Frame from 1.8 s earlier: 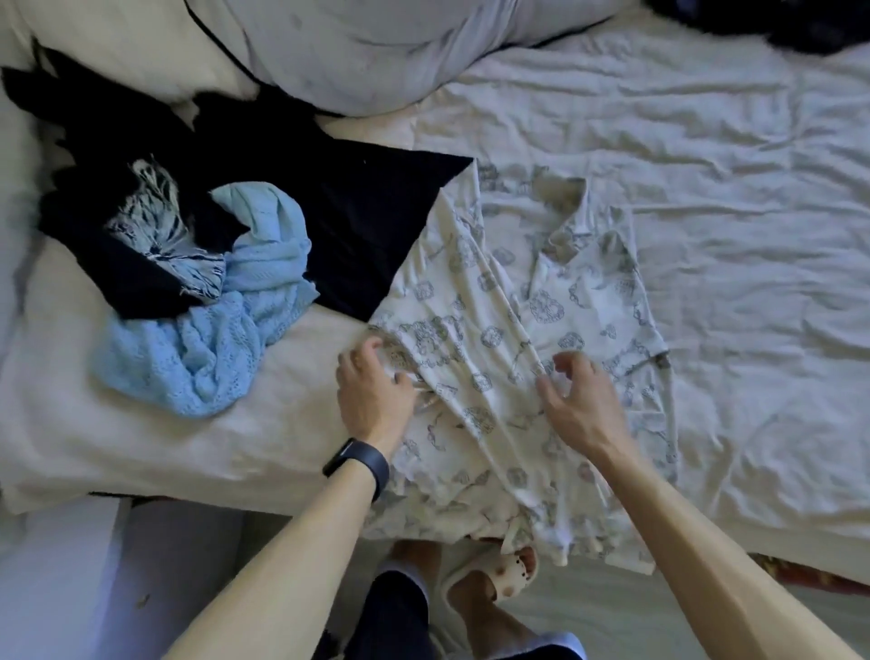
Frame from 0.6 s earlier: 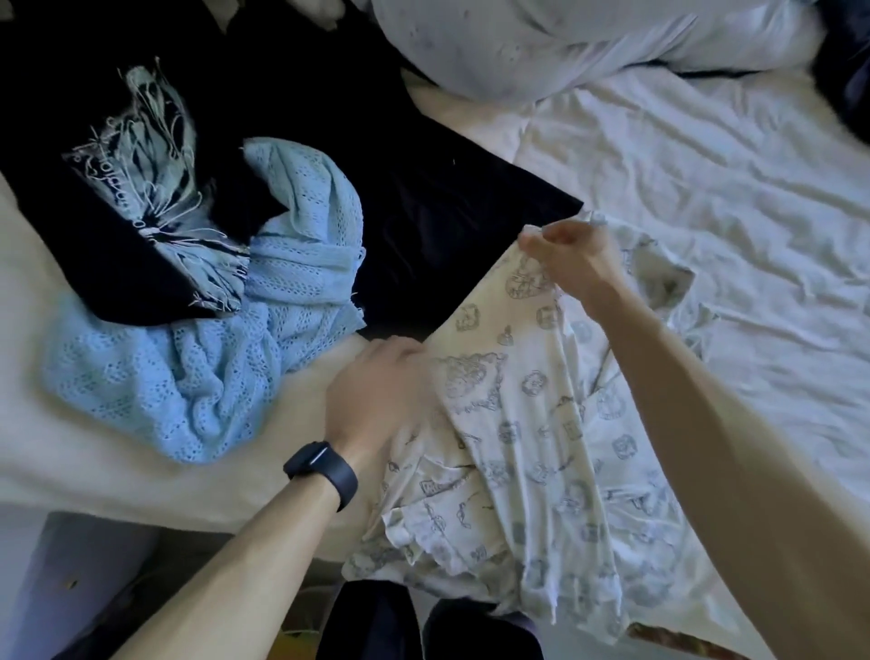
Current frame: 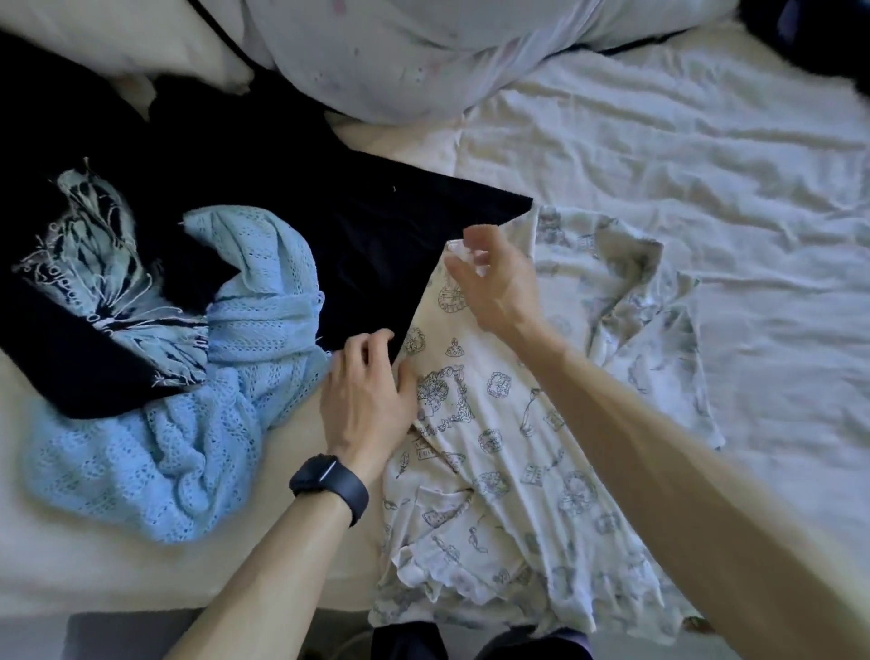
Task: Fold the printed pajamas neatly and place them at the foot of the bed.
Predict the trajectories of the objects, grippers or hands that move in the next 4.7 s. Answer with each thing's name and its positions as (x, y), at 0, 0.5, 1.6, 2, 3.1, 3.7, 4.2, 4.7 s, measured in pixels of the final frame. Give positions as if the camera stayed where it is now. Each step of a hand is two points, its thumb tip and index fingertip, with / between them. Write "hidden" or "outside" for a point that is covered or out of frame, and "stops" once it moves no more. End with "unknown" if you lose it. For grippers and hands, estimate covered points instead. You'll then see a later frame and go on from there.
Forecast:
white printed pajama top: (544, 429) (553, 407) (549, 446) (561, 480) (608, 557) (549, 403) (552, 398) (548, 394)
left hand: (404, 363)/(386, 339) (486, 334)/(479, 279) (428, 615)/(396, 609) outside/(400, 657) outside (425, 299)/(385, 286) (394, 271)/(387, 279) (424, 253)/(408, 270)
right hand: (454, 258)/(466, 239) (517, 455)/(544, 407) (658, 638)/(679, 620) outside outside (721, 344)/(723, 361) (765, 318)/(748, 326) (739, 303)/(733, 315)

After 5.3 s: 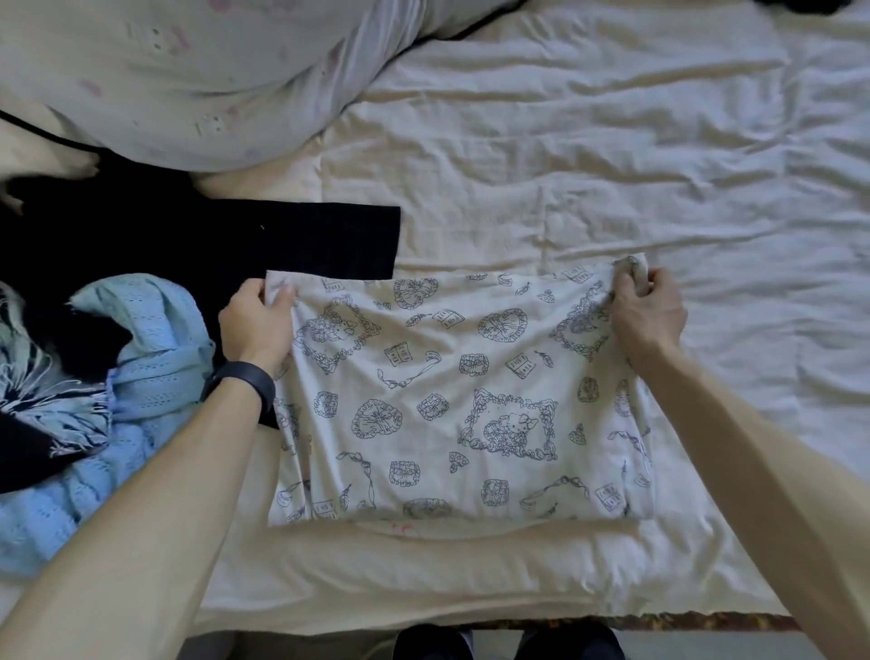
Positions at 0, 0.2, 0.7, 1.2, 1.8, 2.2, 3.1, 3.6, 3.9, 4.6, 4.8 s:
white printed pajama top: (462, 397) (460, 393) (467, 387) (458, 392) (457, 395) (455, 408) (465, 401) (476, 397) (482, 395) (481, 389) (473, 392)
left hand: (282, 280)/(275, 297) (259, 273)/(262, 299) (308, 496)/(288, 504) (256, 529)/(262, 525) (243, 498)/(232, 481) (432, 434)/(418, 381) (464, 353)/(449, 301) (668, 515)/(652, 437) (665, 472)/(658, 476) (682, 504)/(669, 481) (642, 495)/(626, 487)
right hand: (629, 271)/(630, 281) (634, 266)/(636, 274) (648, 478)/(633, 510) (663, 485)/(669, 502) (641, 473)/(680, 471) (494, 404)/(518, 356) (599, 331)/(624, 287) (729, 524)/(740, 465) (737, 497)/(736, 460) (631, 373)/(628, 360) (631, 361)/(637, 355)

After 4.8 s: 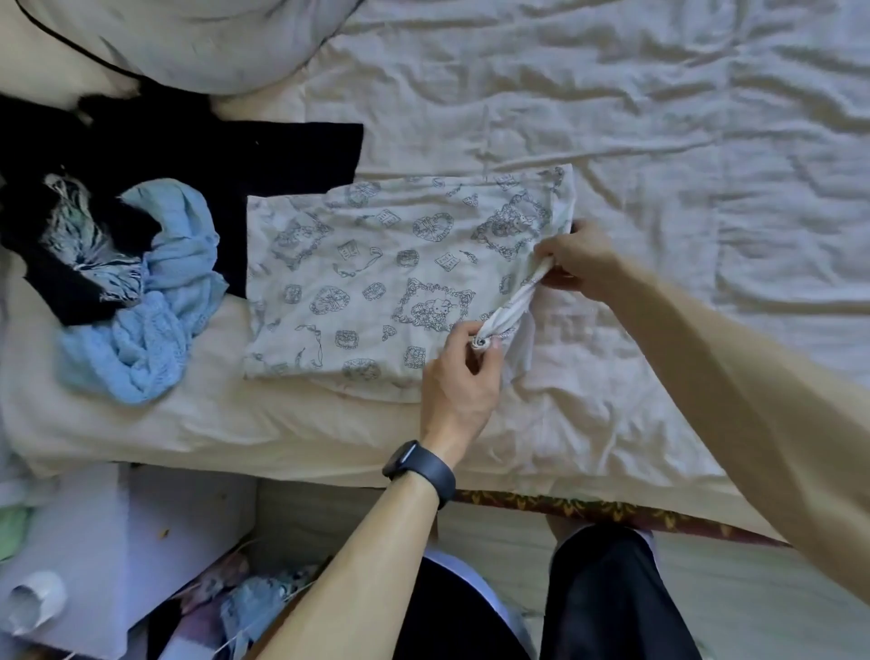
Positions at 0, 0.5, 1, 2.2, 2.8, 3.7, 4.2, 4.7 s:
white printed pajama top: (405, 279) (340, 271) (316, 309) (326, 301) (339, 439) (356, 379) (347, 374) (357, 381)
left hand: (497, 338)/(489, 334) (310, 321)/(302, 321) (239, 370)/(243, 371) (249, 372)/(250, 370) (251, 525)/(249, 502) (269, 331)/(273, 358) (317, 366)/(306, 323) (277, 367)/(254, 339)
right hand: (538, 254)/(541, 246) (420, 194)/(422, 186) (254, 240)/(257, 234) (371, 376)/(387, 391) (380, 538)/(399, 534) (394, 328)/(409, 353) (362, 349)/(388, 327) (389, 362)/(430, 345)

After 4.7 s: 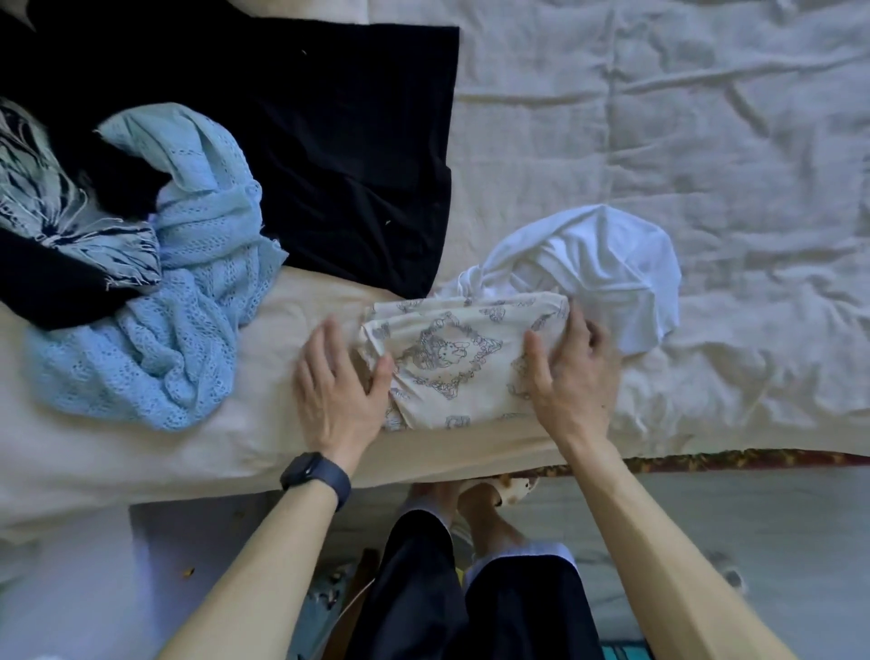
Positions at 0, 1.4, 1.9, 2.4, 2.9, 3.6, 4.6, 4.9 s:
white printed pajama top: (462, 361) outside hidden hidden hidden hidden outside outside

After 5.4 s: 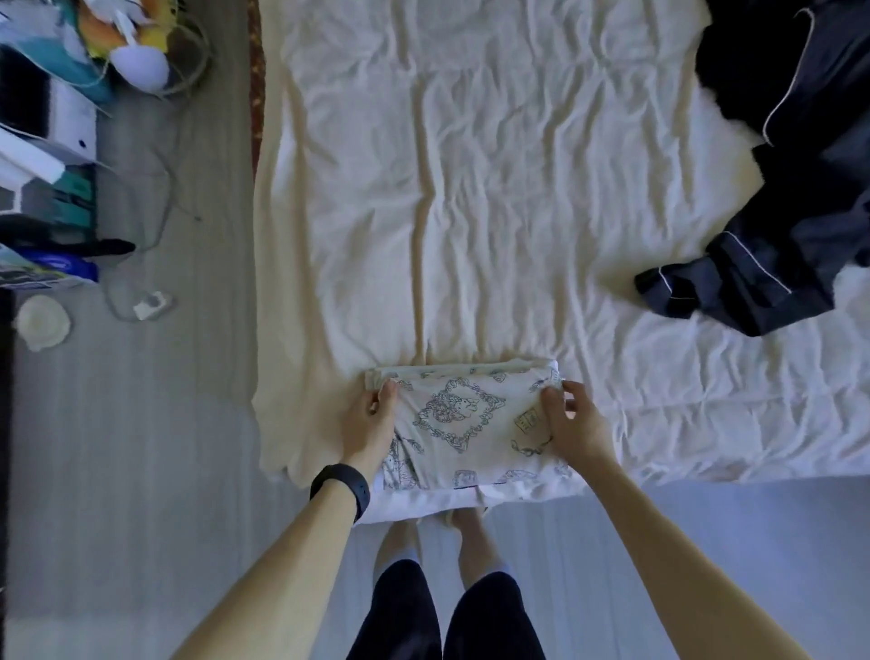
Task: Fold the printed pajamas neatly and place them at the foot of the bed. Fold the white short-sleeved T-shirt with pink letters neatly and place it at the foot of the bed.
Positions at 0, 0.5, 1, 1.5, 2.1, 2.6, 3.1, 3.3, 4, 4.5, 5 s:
left hand: (392, 379)/(392, 406) (469, 433)/(458, 385) (462, 427)/(455, 380) (93, 284)/(116, 225) unknown
right hand: (551, 387)/(555, 384) (493, 413)/(502, 373) (489, 412)/(497, 368) (243, 324)/(292, 243) unknown

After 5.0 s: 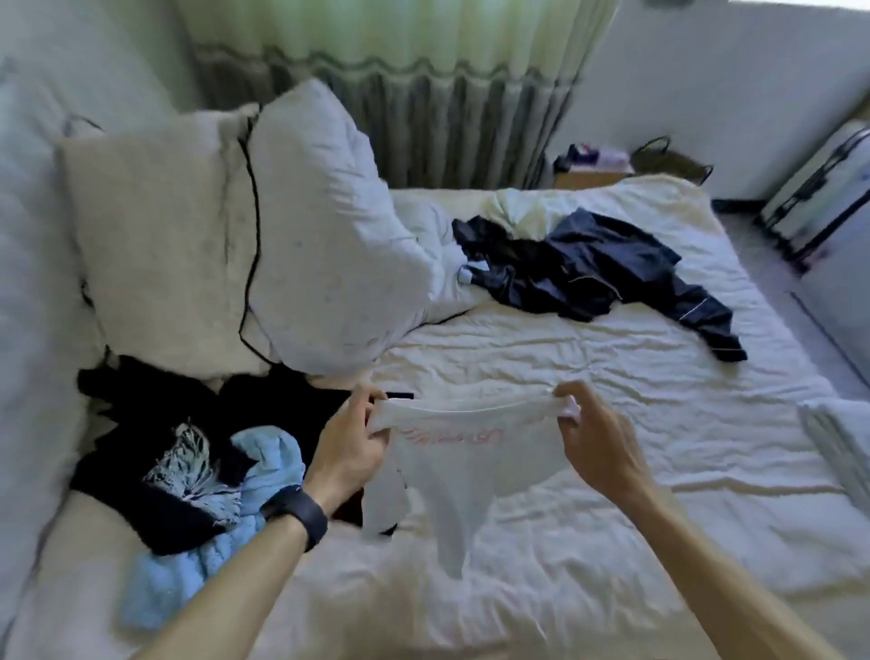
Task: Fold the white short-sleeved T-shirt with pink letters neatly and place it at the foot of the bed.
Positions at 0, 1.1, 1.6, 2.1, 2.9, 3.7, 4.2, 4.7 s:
white T-shirt with pink letters: (462, 463) (519, 289) (504, 345) (447, 354) (555, 619) (510, 526) (496, 533) (499, 531)
left hand: (390, 433)/(386, 406) (425, 149)/(383, 161) (391, 207)/(367, 214) (316, 172)/(309, 174) (413, 575)/(368, 577) (436, 417)/(425, 425) (476, 498)/(473, 469) (458, 431)/(450, 426)
right hand: (568, 421)/(557, 396) (716, 170)/(739, 162) (659, 258)/(683, 253) (645, 298)/(675, 287) (792, 572)/(792, 575) (593, 431)/(595, 431) (528, 513)/(533, 487) (516, 434)/(522, 424)

